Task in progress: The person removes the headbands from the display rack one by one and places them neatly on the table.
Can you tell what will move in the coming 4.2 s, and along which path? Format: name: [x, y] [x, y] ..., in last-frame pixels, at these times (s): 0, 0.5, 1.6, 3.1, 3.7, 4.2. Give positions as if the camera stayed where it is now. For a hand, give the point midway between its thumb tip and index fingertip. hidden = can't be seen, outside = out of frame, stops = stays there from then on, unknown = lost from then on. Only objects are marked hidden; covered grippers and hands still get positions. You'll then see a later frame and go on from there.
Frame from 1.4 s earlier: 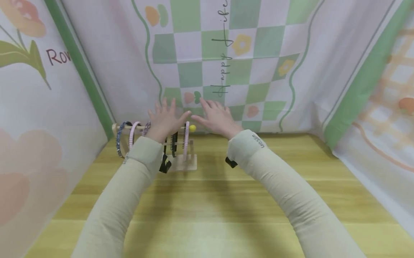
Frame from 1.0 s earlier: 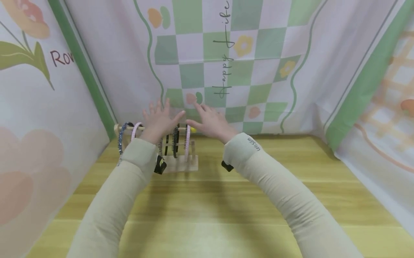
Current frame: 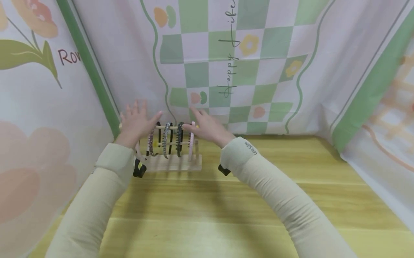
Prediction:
left hand: [161, 104] [149, 105] [131, 123] unknown
right hand: [195, 115] [193, 118] [194, 123] [195, 126] stops

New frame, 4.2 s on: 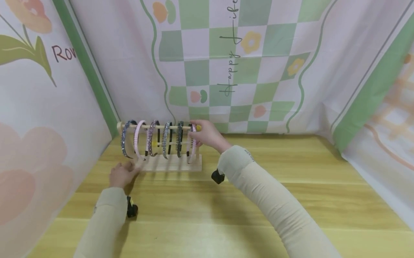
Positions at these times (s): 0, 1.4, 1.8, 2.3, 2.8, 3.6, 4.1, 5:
pale pink toothed headband: [193, 142] [194, 143] [194, 136] [197, 128] [201, 123] [218, 117] [227, 119] [228, 131]
right hand: [198, 128] [199, 129] [200, 122] [205, 115] [211, 109] [232, 105] [242, 109] [243, 125]

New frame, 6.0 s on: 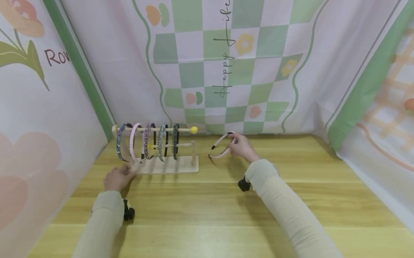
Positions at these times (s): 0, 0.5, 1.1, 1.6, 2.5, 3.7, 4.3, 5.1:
pale pink toothed headband: [223, 145] [221, 150] [218, 152] stops
right hand: [237, 141] [236, 151] [230, 158] [225, 161] [224, 153] [213, 118] [194, 120] [183, 128]

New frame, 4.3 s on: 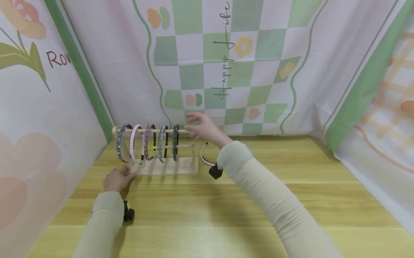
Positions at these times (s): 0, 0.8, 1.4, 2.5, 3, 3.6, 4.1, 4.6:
black toothed headband: [175, 143] [175, 143] [175, 142] [180, 135] [184, 132] [195, 125] [208, 122] [225, 123]
right hand: [194, 121] [183, 129] [180, 131] [187, 123] [192, 118] [208, 112] [221, 111] [242, 111]

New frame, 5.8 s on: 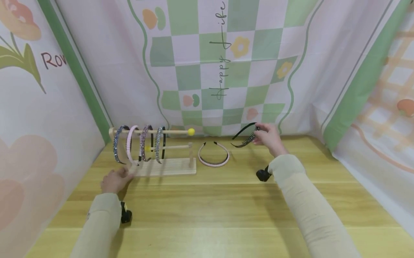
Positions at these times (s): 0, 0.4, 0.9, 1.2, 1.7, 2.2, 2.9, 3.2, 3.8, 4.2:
black toothed headband: [246, 135] [248, 143] [248, 149] [248, 152] [246, 154] stops
right hand: [264, 128] [267, 138] [269, 148] [268, 154] [263, 161] [259, 162] [258, 161] [259, 153] [253, 132] [246, 121]

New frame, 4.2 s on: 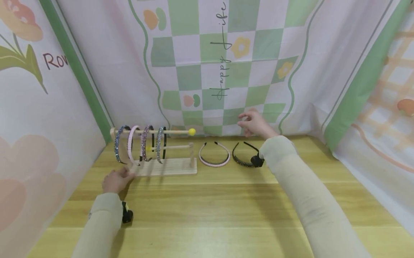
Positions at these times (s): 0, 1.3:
right hand: [246, 121] [212, 107]

